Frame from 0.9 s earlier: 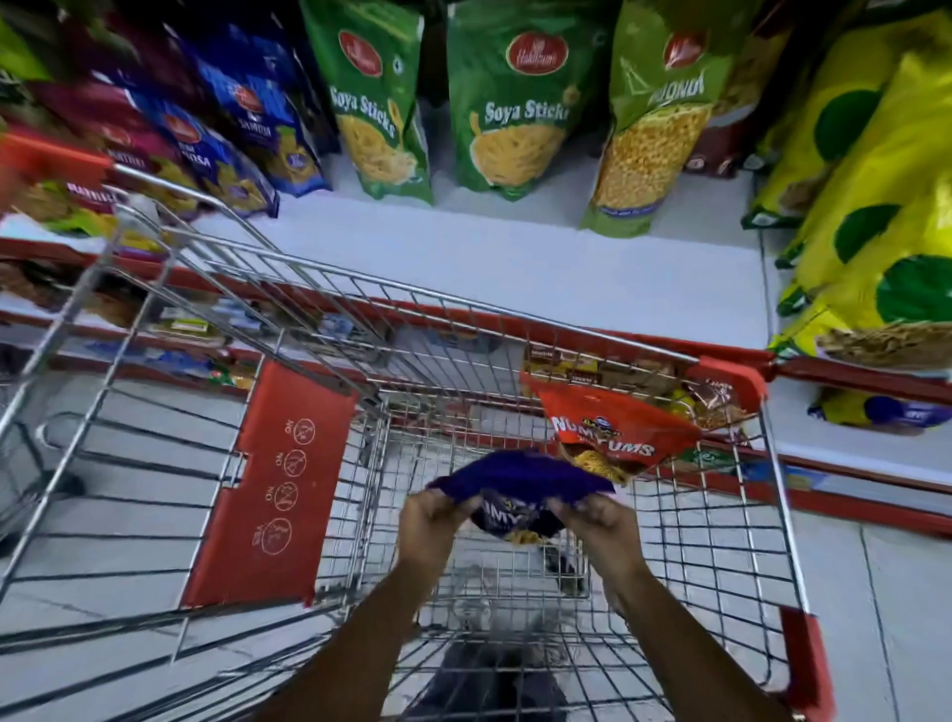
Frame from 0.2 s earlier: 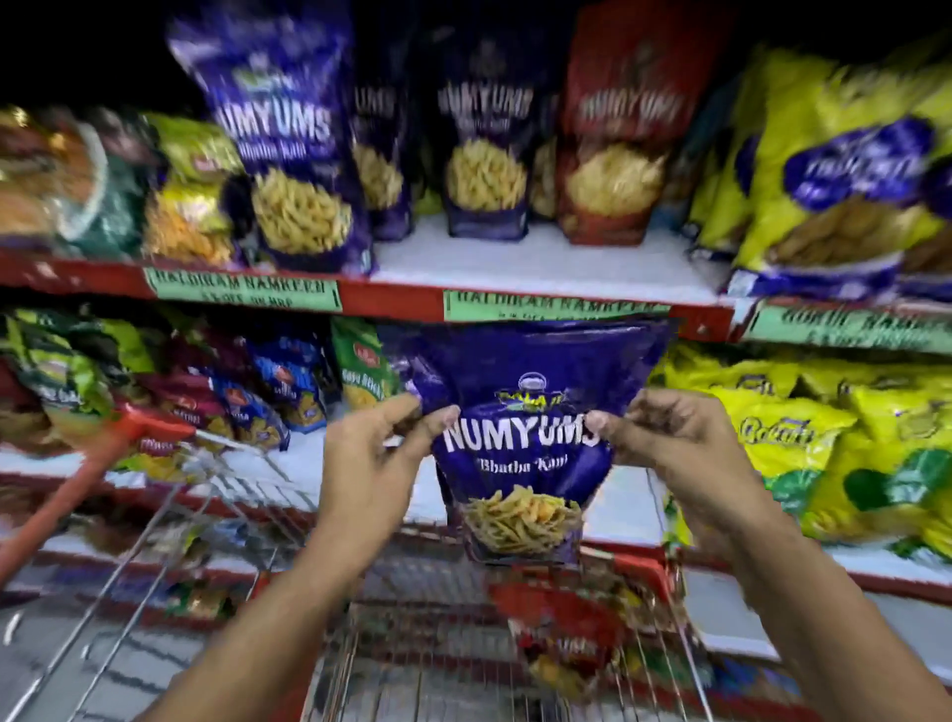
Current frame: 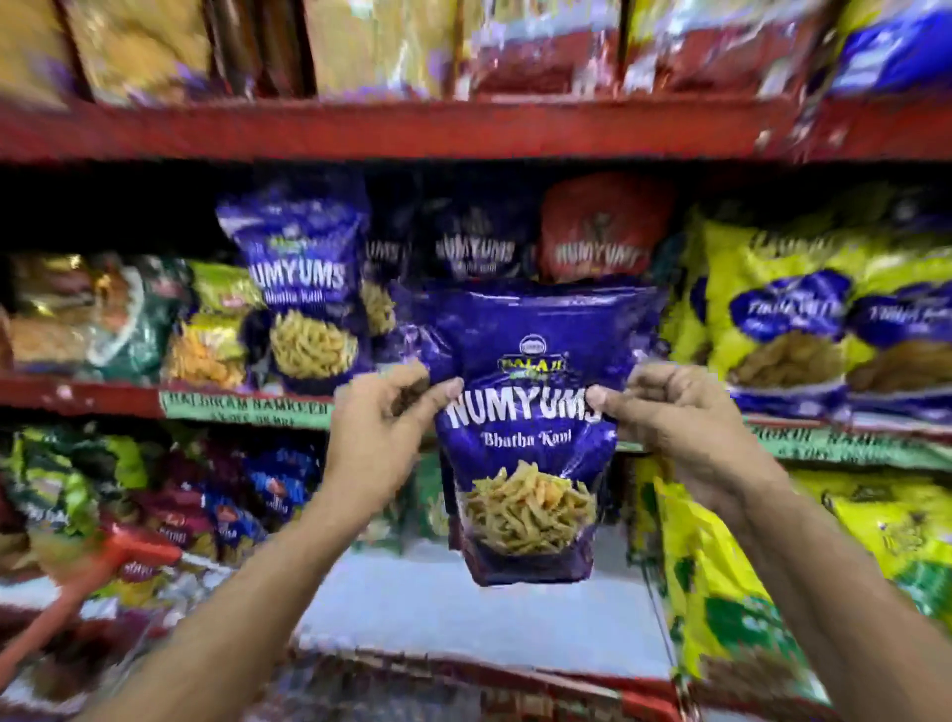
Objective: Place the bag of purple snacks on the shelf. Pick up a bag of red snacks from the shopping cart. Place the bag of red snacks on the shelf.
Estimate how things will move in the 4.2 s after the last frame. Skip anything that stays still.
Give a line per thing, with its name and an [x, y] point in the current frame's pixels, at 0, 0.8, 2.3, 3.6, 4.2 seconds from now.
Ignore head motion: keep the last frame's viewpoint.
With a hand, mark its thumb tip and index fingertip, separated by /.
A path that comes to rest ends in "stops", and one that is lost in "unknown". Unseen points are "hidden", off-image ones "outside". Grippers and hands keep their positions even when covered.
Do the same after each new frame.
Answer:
purple Numyums snack bag: [527, 429] [484, 257] [459, 289] stops
red Numyums snack bag: outside outside outside [652, 438] [650, 271]
left hand: [461, 381]/[420, 419] [438, 233]/[427, 230] [543, 693]/[494, 628] [576, 374]/[589, 355] [591, 226]/[591, 227]
right hand: [587, 395]/[607, 409] [509, 258]/[510, 253] [572, 707]/[631, 654] [711, 410]/[708, 401] [691, 242]/[691, 233]

